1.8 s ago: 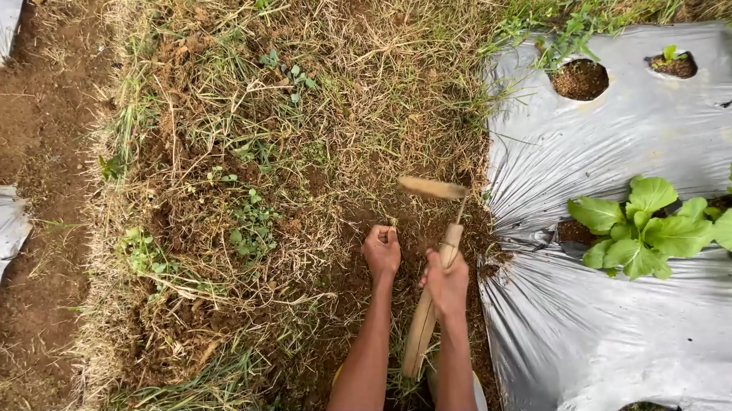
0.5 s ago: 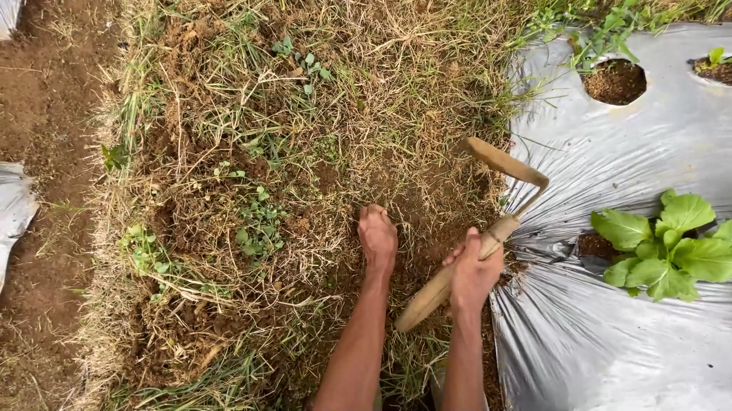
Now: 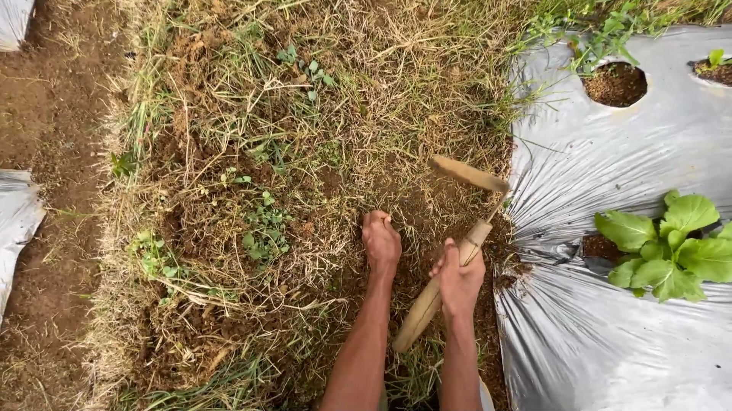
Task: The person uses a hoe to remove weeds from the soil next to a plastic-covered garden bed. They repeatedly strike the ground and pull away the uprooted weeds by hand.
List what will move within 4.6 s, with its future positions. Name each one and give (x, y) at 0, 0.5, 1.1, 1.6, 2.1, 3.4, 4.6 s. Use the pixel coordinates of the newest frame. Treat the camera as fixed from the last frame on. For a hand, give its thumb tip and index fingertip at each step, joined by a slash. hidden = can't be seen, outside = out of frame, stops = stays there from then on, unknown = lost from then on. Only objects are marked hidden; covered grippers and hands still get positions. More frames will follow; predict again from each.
wooden-handled hand hoe: (468, 248) (466, 252) (441, 252) (428, 256) (429, 261) (421, 259) (483, 260)
left hand: (385, 221)/(391, 220) (387, 223)/(391, 221) (388, 226)/(392, 227) (379, 237)/(385, 234) (376, 244)/(381, 239) (378, 253)/(371, 238) (398, 242)/(394, 231)
right hand: (448, 243)/(448, 243) (445, 249)/(444, 249) (425, 255)/(426, 255) (416, 263)/(417, 265) (418, 269)/(417, 271) (408, 268)/(412, 268) (465, 251)/(461, 257)

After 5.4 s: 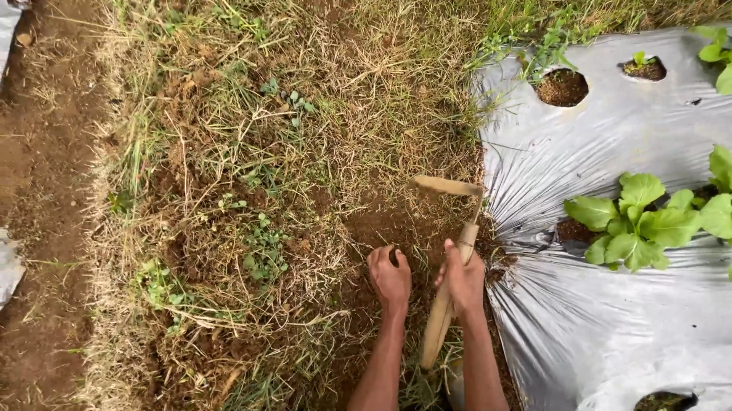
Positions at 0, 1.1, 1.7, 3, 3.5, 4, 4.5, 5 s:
wooden-handled hand hoe: (463, 250) (510, 267) (516, 268) (505, 262) (506, 255) (524, 254) (525, 245) (519, 252)
left hand: (397, 254)/(394, 250) (444, 251)/(434, 239) (482, 226)/(476, 219) (464, 224)/(464, 226) (432, 216)/(436, 207) (473, 209)/(464, 196) (468, 204)/(470, 201) (455, 212)/(451, 202)
right hand: (447, 243)/(441, 254) (498, 257)/(492, 268) (503, 261)/(500, 268) (492, 258)/(491, 258) (492, 248)/(490, 249) (506, 252)/(504, 254) (513, 234)/(508, 244) (507, 240)/(500, 253)

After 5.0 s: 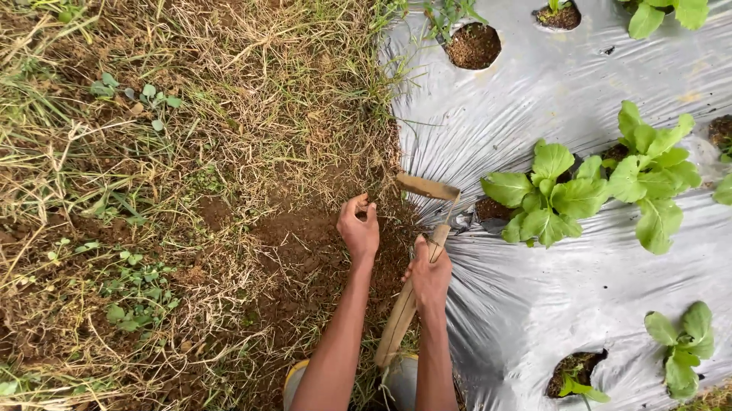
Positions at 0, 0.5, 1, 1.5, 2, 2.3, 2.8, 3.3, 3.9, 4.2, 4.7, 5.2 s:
wooden-handled hand hoe: (433, 249) (421, 259) (425, 252) (430, 252) (422, 279) (450, 269) (429, 269) (437, 272) (429, 272) (432, 267) (416, 278) (445, 277)
left hand: (369, 207)/(363, 197) (358, 226)/(355, 215) (361, 231)/(358, 221) (362, 232)/(358, 221) (384, 209)/(377, 189) (387, 218)/(383, 207) (397, 208)/(394, 198) (380, 217)/(383, 215) (380, 219)/(383, 220) (379, 221)/(383, 222) (373, 227)/(372, 226) (384, 234)/(384, 223)
right hand: (421, 237)/(415, 251) (406, 253)/(406, 268) (412, 246)/(409, 259) (416, 247)/(413, 257) (407, 284)/(407, 295) (434, 263)/(428, 274) (414, 264)/(412, 274) (427, 262)/(424, 268) (418, 264)/(417, 274) (419, 261)/(417, 269) (403, 279)/(404, 288) (431, 268)/(428, 273)

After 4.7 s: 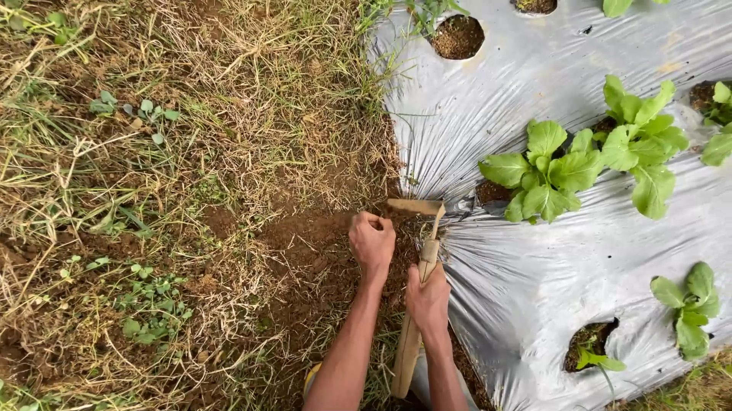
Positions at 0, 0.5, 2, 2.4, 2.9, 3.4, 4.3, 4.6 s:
wooden-handled hand hoe: (426, 266) (454, 261) (444, 261) (440, 265) (424, 268) (456, 253) (419, 242) (418, 245)
left hand: (378, 222)/(377, 221) (389, 228)/(389, 217) (379, 231)/(378, 223) (371, 230)/(370, 220) (368, 229)/(371, 217) (390, 204)/(388, 192) (378, 249)/(384, 239) (352, 216)/(350, 205)
right hand: (413, 268)/(415, 278) (441, 253)/(438, 259) (429, 260)/(431, 262) (426, 266)/(430, 264) (410, 276)/(416, 283) (439, 249)/(438, 256) (408, 245)/(409, 253) (403, 248)/(406, 259)

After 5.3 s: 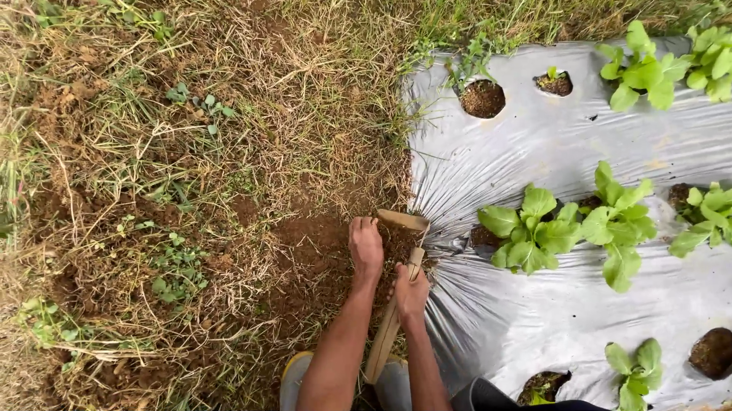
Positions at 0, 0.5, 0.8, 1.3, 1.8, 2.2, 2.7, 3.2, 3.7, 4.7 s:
wooden-handled hand hoe: (412, 272) (409, 265) (402, 264) (398, 266) (399, 263) (391, 271) (423, 259) (412, 270) (401, 277) (410, 281)
left hand: (374, 223)/(373, 222) (353, 228)/(350, 225) (364, 234)/(355, 228) (357, 230)/(352, 226) (357, 232)/(353, 228) (359, 227)/(347, 227) (384, 242)/(383, 223) (369, 244)/(370, 239) (374, 235)/(364, 238) (368, 234)/(363, 224)
right hand: (399, 266)/(397, 274) (397, 260)/(395, 268) (392, 261)/(389, 268) (385, 264)/(383, 269) (386, 260)/(383, 265) (380, 271)/(378, 277) (414, 246)/(410, 257) (401, 260)/(397, 268) (389, 277)/(388, 284) (398, 284)/(394, 289)

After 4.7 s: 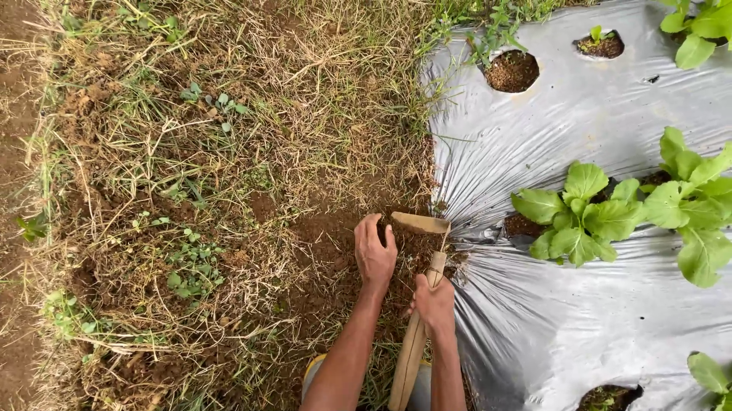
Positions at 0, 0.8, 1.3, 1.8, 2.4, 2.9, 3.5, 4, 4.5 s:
wooden-handled hand hoe: (432, 277) (452, 266) (423, 269) (407, 265) (413, 265) (405, 250) (381, 249) (380, 262) (375, 255)
left hand: (385, 228)/(380, 217) (386, 232)/(384, 233) (379, 235)/(379, 237) (364, 240)/(365, 240) (359, 247)/(356, 259) (350, 248)/(349, 241) (333, 249)/(329, 238) (324, 251)/(318, 238) (321, 248)/(316, 223)
right hand: (420, 282)/(415, 287) (438, 262)/(434, 264) (410, 270)/(407, 275) (393, 269)/(391, 273) (400, 254)/(396, 270) (392, 238)/(387, 253) (369, 242)/(368, 253) (366, 259)/(366, 272) (364, 258)/(366, 270)

